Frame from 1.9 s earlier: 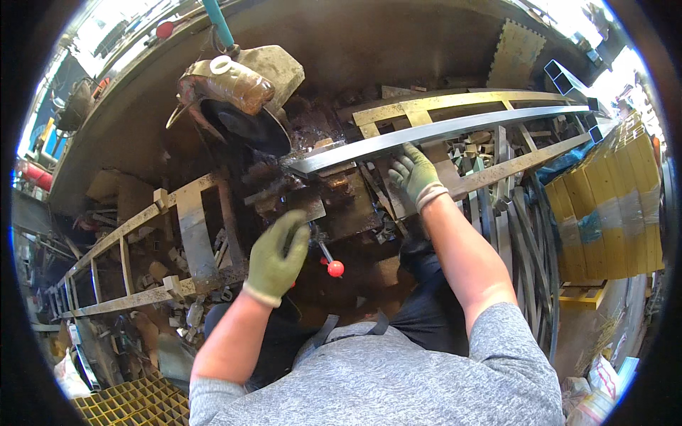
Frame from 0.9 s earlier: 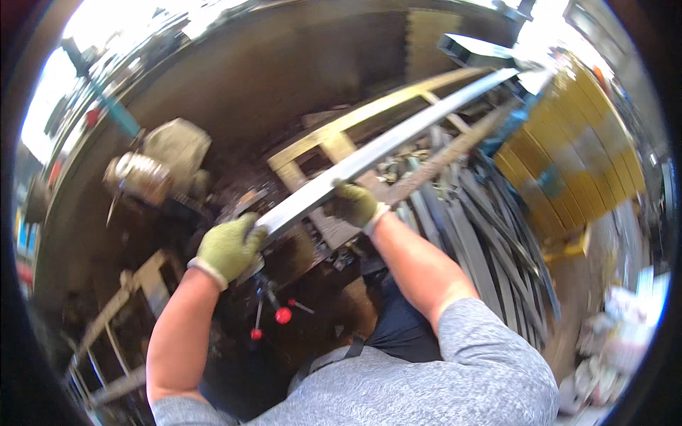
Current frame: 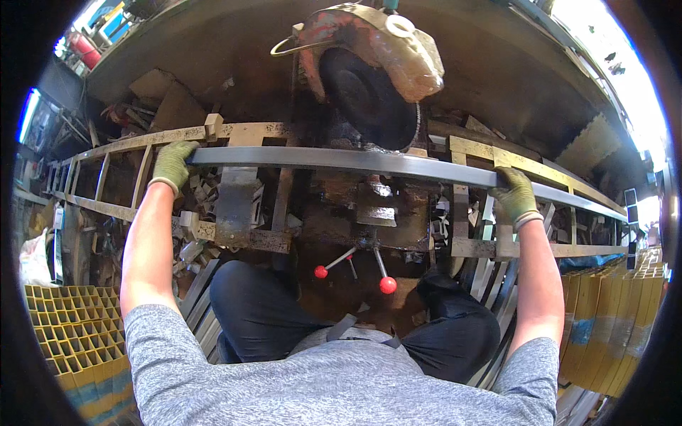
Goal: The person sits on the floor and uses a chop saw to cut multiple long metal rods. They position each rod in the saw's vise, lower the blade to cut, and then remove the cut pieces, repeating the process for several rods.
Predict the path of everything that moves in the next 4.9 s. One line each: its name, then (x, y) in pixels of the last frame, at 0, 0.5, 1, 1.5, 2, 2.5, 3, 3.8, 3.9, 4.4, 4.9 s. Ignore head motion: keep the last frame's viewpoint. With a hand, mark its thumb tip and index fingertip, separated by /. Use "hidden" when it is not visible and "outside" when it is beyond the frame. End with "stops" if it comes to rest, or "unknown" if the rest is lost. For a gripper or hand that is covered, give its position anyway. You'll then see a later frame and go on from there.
long square metal tube: (426, 168) (380, 169) (383, 172) (329, 162) (310, 157) (298, 156) (371, 167) (389, 167) (387, 166) (361, 162) (361, 162)
left hand: (186, 166)/(195, 145) (274, 176)/(283, 150) (179, 173)/(180, 136) (216, 169)/(225, 151) (213, 166)/(223, 149) (178, 167)/(191, 150) (300, 175)/(302, 148) (292, 173)/(297, 145) (292, 170)/(296, 143) (344, 257)/(341, 258) (352, 258)/(345, 263)
right hand: (492, 192)/(496, 167) (456, 187)/(460, 164) (500, 201)/(509, 172) (502, 200)/(505, 172) (478, 191)/(476, 167) (475, 186)/(470, 167) (458, 185)/(462, 164) (320, 258)/(316, 255) (318, 259)/(313, 257) (356, 279)/(386, 251) (344, 278)/(366, 246)

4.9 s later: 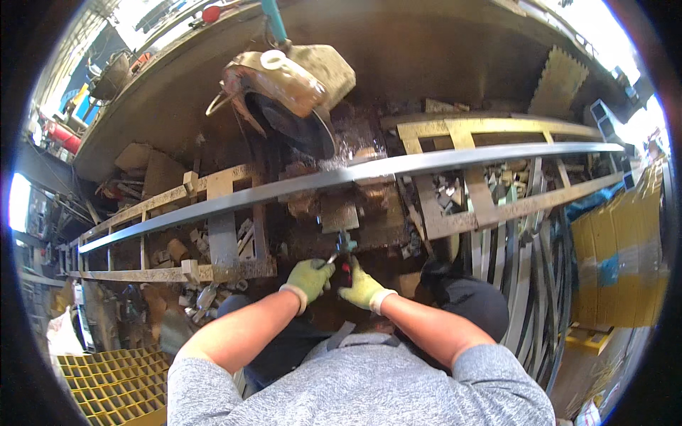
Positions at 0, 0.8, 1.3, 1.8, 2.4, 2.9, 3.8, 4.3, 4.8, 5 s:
vise handle with red knobs: (341, 257) (330, 269) stops
chop saw head with blue lever: (282, 98) (306, 91) (314, 94) (315, 110) (311, 116) (307, 117) (313, 118) (319, 120) (308, 128) (311, 129)
left hand: (335, 266)/(333, 273) (270, 194)/(263, 184) (268, 192)/(262, 181) (269, 194)/(263, 182) (266, 192)/(262, 182) (264, 192)/(261, 182) (264, 191)/(260, 182) (264, 191)/(260, 182) (262, 191)/(258, 182) (242, 189)/(238, 182)
right hand: (337, 288)/(352, 253) outside outside unknown

